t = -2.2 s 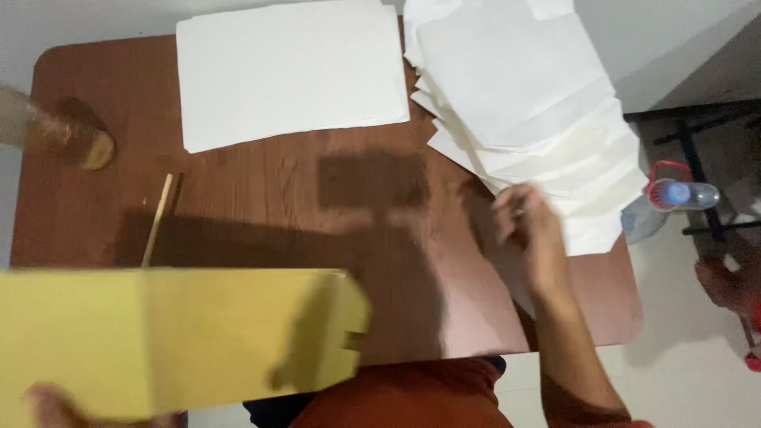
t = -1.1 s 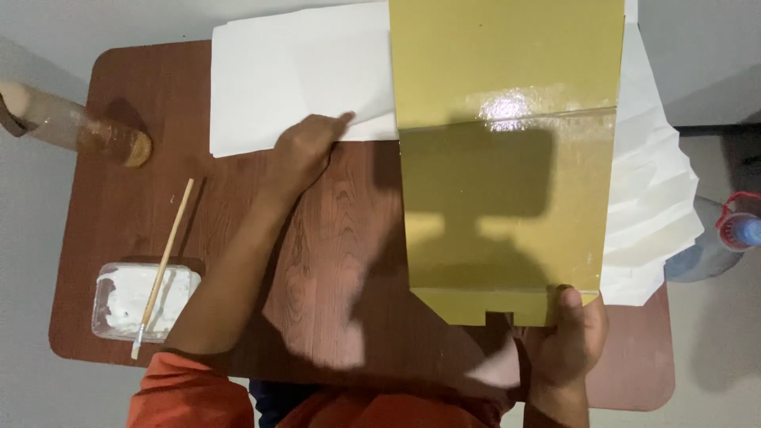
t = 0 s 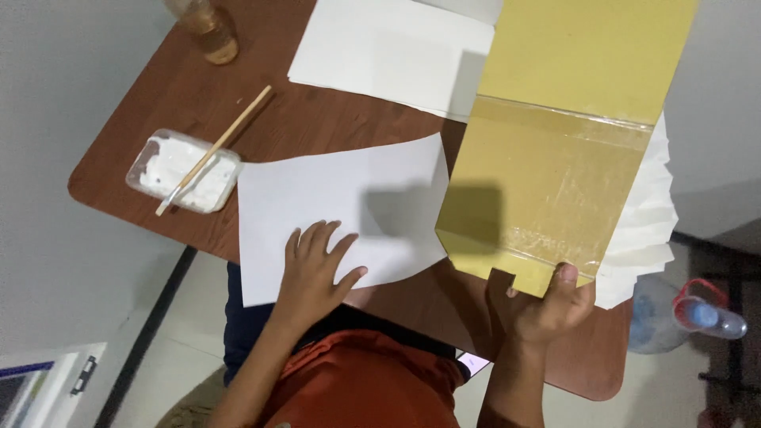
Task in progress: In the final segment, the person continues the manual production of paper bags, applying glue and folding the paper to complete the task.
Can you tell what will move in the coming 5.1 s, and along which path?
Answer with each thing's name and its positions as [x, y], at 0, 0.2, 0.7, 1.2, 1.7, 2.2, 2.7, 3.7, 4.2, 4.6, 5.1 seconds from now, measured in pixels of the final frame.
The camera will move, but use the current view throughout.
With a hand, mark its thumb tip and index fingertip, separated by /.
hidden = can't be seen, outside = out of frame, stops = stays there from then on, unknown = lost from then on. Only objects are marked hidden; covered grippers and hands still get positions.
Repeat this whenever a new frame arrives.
yellow cardboard template: [561, 125] [556, 125] [337, 135] [404, 150] [391, 138] [396, 125] stops
white paper sheet: [342, 214] [336, 214] [275, 206] [337, 200] [337, 200] [337, 200] [337, 200] [328, 191] [359, 176] [355, 191] [383, 201]
left hand: [362, 271]/[354, 238] [362, 269]/[363, 244] [352, 268]/[358, 253] [331, 234]/[321, 201] [328, 225]/[308, 194] [322, 228]/[303, 190] [320, 239]/[293, 191] [292, 221]/[284, 198] [350, 249]/[362, 206] [359, 244]/[353, 198] [374, 276]/[383, 236]
right hand: [568, 270]/[565, 249] [583, 289]/[570, 265] [427, 276]/[424, 267] [411, 240]/[476, 209] [386, 249]/[389, 225] [393, 250]/[392, 226] [393, 255]/[393, 227] [393, 249]/[391, 223] [405, 265]/[397, 233] [395, 252]/[400, 236] [422, 251]/[421, 221]

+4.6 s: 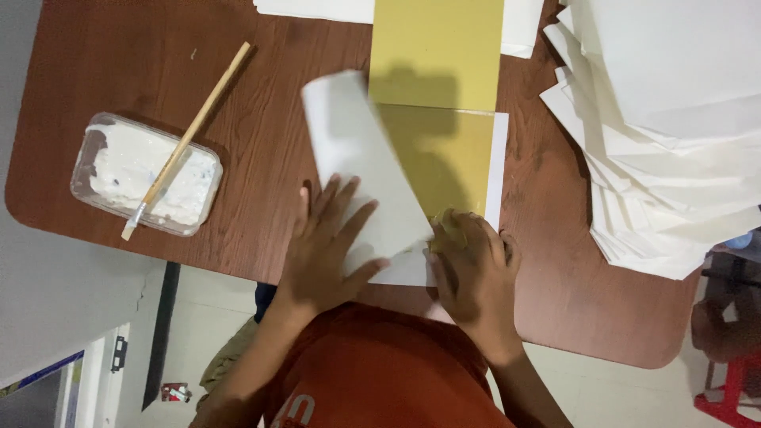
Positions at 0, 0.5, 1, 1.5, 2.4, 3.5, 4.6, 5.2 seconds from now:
yellow cardboard template: [433, 107] [433, 107] [433, 107] [426, 119] [421, 122] [416, 124] [421, 131] [431, 86]
white paper sheet: [375, 184] [411, 192] [405, 184] [346, 194] [346, 194] [346, 194] [346, 194] [348, 207]
left hand: [392, 259]/[377, 201] [414, 292]/[417, 241] [425, 273]/[428, 246] [248, 292]/[220, 326] [397, 256]/[384, 208] [382, 263]/[366, 209] [376, 261]/[352, 199] [313, 271]/[289, 247]
right hand: [433, 254]/[435, 234] [466, 253]/[464, 219] [473, 247]/[468, 217] [477, 255]/[476, 215] [491, 256]/[498, 219] [443, 263]/[427, 237] [444, 265]/[433, 237] [436, 272]/[435, 242]

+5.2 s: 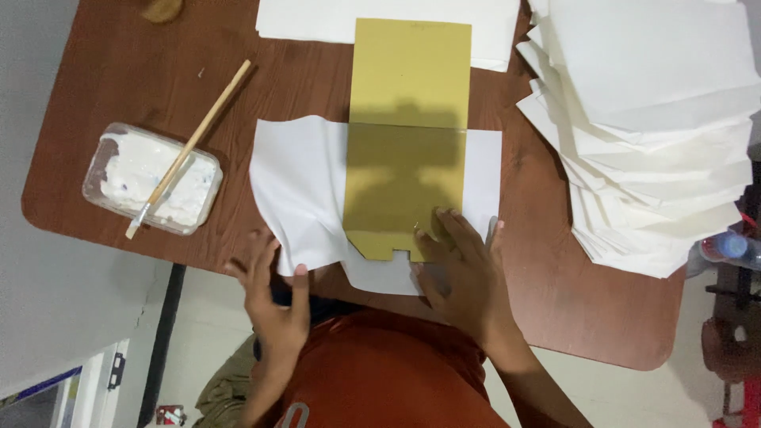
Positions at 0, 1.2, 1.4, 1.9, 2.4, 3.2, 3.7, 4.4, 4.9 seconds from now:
white paper sheet: [333, 202] [402, 209] [396, 213] [401, 209] [412, 204] [397, 204] [400, 216] [398, 213] [395, 209]
left hand: [301, 265]/[279, 242] [390, 182]/[390, 150] [387, 194]/[393, 152] [387, 189]/[392, 149] [386, 203]/[397, 152] [385, 213]/[404, 153] [435, 183]/[446, 144] [423, 154]/[436, 132] [408, 140]/[433, 131]
right hand: [420, 268]/[418, 239] [430, 260]/[426, 229] [417, 264]/[396, 229] [352, 366]/[326, 292] [364, 335]/[341, 283] [437, 236]/[449, 181] [440, 244]/[431, 213] [406, 356]/[403, 289] [427, 208]/[440, 148]

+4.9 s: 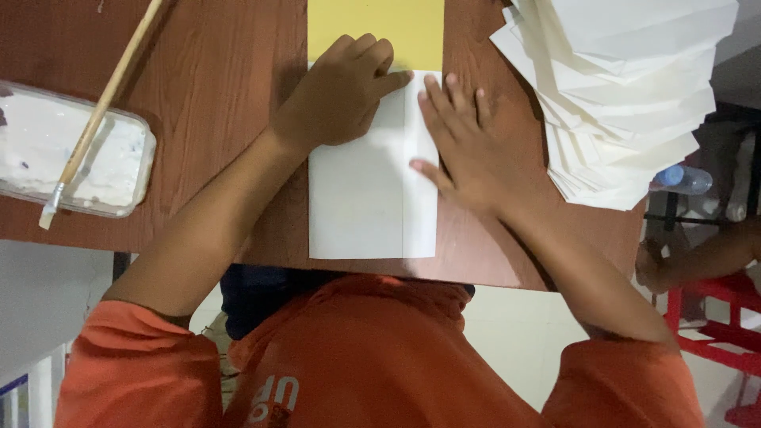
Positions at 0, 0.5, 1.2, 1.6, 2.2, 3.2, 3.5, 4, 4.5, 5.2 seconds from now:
white paper sheet: [375, 166] [377, 165] [378, 167] [377, 164] [386, 164] [307, 228] stops
wooden glue brush: [103, 105] [103, 105] [103, 105] [103, 105] [103, 105] [103, 105] [89, 107] [86, 137] [82, 138] [60, 128]
left hand: [383, 85]/[411, 74] [374, 79]/[409, 75] [371, 87]/[406, 78] [381, 92]/[383, 90] [395, 136]/[385, 95] [416, 220]/[422, 119] [417, 220]/[425, 143] [437, 208]/[446, 142] [402, 214]/[414, 173] [428, 212]/[440, 150]
right hand: [411, 162]/[421, 93] [393, 319]/[389, 236] [424, 147]/[425, 109] [419, 143]/[420, 114] [450, 160]/[453, 126] [103, 47]/[168, 100] [58, 34]/[80, 57] [88, 139]/[116, 136] [70, 140]/[110, 141] [49, 119]/[99, 112]

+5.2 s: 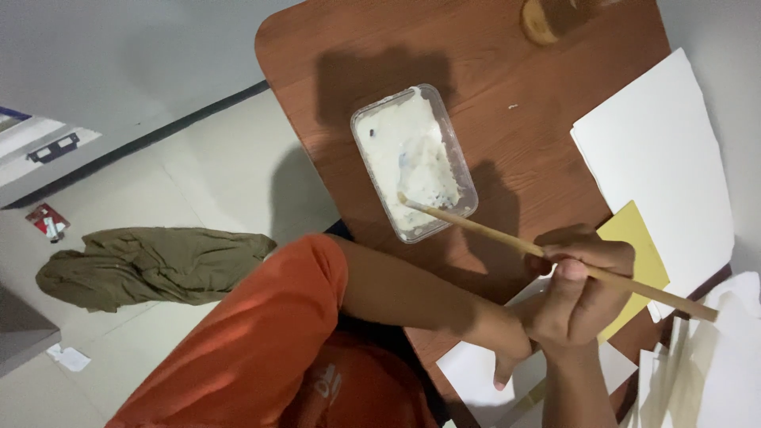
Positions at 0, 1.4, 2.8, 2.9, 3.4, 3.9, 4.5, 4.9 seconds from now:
wooden glue brush: [553, 256] outside outside outside outside outside outside outside
left hand: [497, 388]/[529, 349] [508, 374]/[570, 325] [514, 377]/[582, 317] stops
right hand: [573, 263]/[557, 252] outside outside outside outside outside outside outside/[723, 426]

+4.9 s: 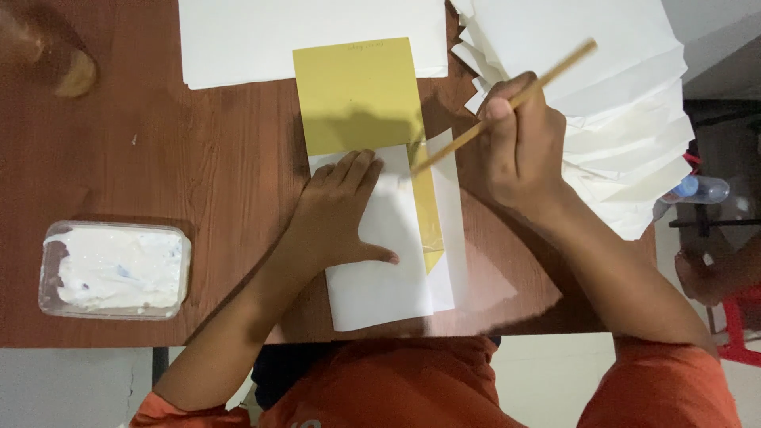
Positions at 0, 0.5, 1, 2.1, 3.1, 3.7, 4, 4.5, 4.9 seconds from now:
wooden glue brush: [497, 113] [511, 253] [472, 222] [503, 282] [508, 278] [537, 212] [519, 377] [524, 371] [595, 350]
right hand: [496, 107]/[484, 118] [522, 225]/[516, 241] [476, 205]/[476, 217] [521, 279]/[511, 290] [498, 249]/[499, 256] [534, 223]/[514, 234] [511, 345]/[518, 369] [519, 361]/[524, 366] [617, 332]/[630, 334]

